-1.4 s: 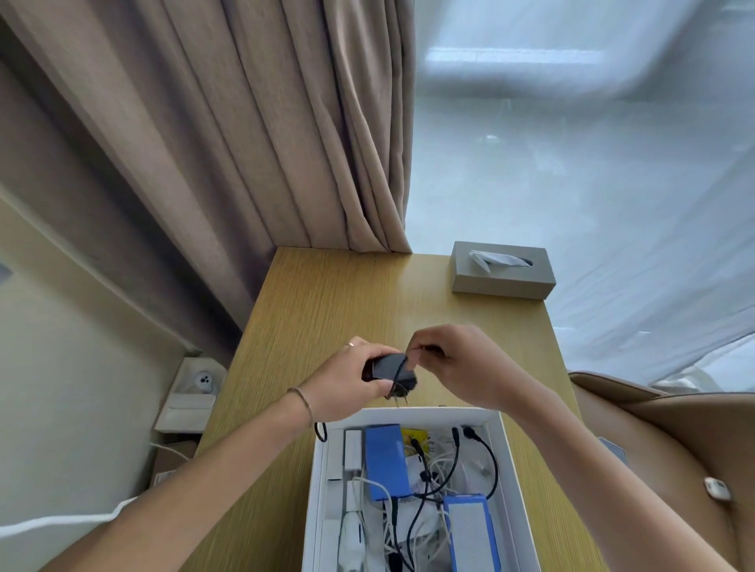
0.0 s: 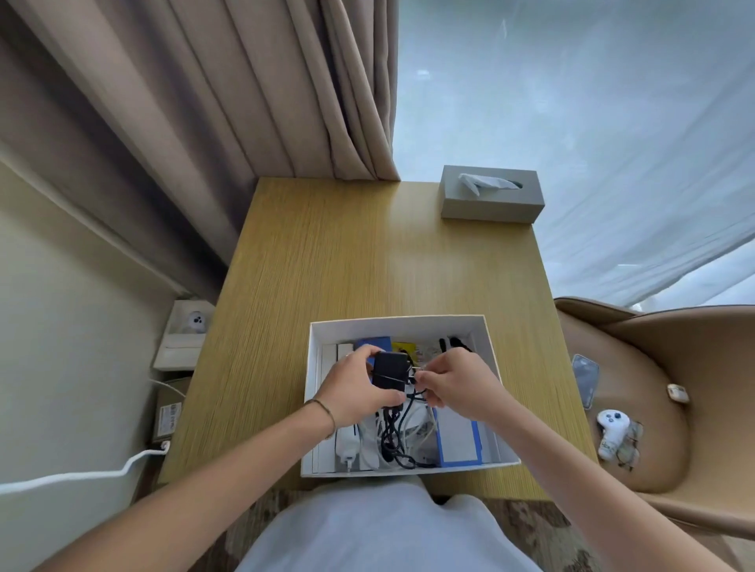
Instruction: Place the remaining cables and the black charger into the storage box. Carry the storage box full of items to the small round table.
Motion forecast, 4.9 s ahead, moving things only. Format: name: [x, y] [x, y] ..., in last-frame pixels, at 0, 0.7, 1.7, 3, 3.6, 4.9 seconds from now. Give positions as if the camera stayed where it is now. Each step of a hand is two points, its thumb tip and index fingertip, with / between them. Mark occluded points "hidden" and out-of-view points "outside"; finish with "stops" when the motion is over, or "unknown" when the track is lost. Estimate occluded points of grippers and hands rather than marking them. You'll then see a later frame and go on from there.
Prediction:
black charger with cable: [390, 370] [411, 386] [406, 390] [406, 390] [406, 390] [441, 389]
small brown bottle: hidden hidden [435, 319] [413, 346] [414, 339] [469, 349]
white storage box with items: [407, 395] [407, 395] [407, 391] [408, 399] [405, 394] [436, 392]
left hand: [405, 394]/[389, 352] [418, 391]/[406, 360] [343, 303]/[340, 325] [341, 305]/[341, 326] [310, 348]/[303, 359] [347, 343]/[327, 358]
right hand: [418, 370]/[421, 393] [446, 387]/[433, 395] [417, 316]/[429, 318] [413, 349]/[409, 344] [470, 337]/[483, 356] [548, 422]/[553, 463]

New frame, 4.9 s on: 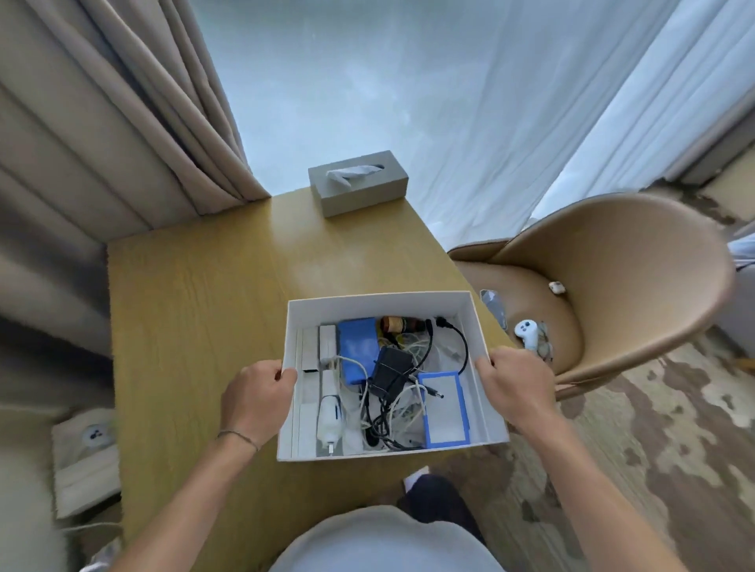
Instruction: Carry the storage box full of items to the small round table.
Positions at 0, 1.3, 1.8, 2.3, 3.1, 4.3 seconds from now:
black charger with cable: [392, 370] outside hidden hidden hidden hidden
small brown bottle: [401, 324] outside hidden hidden hidden hidden
white storage box with items: [389, 375] outside hidden hidden hidden hidden
left hand: [287, 372]/[274, 396] outside unknown

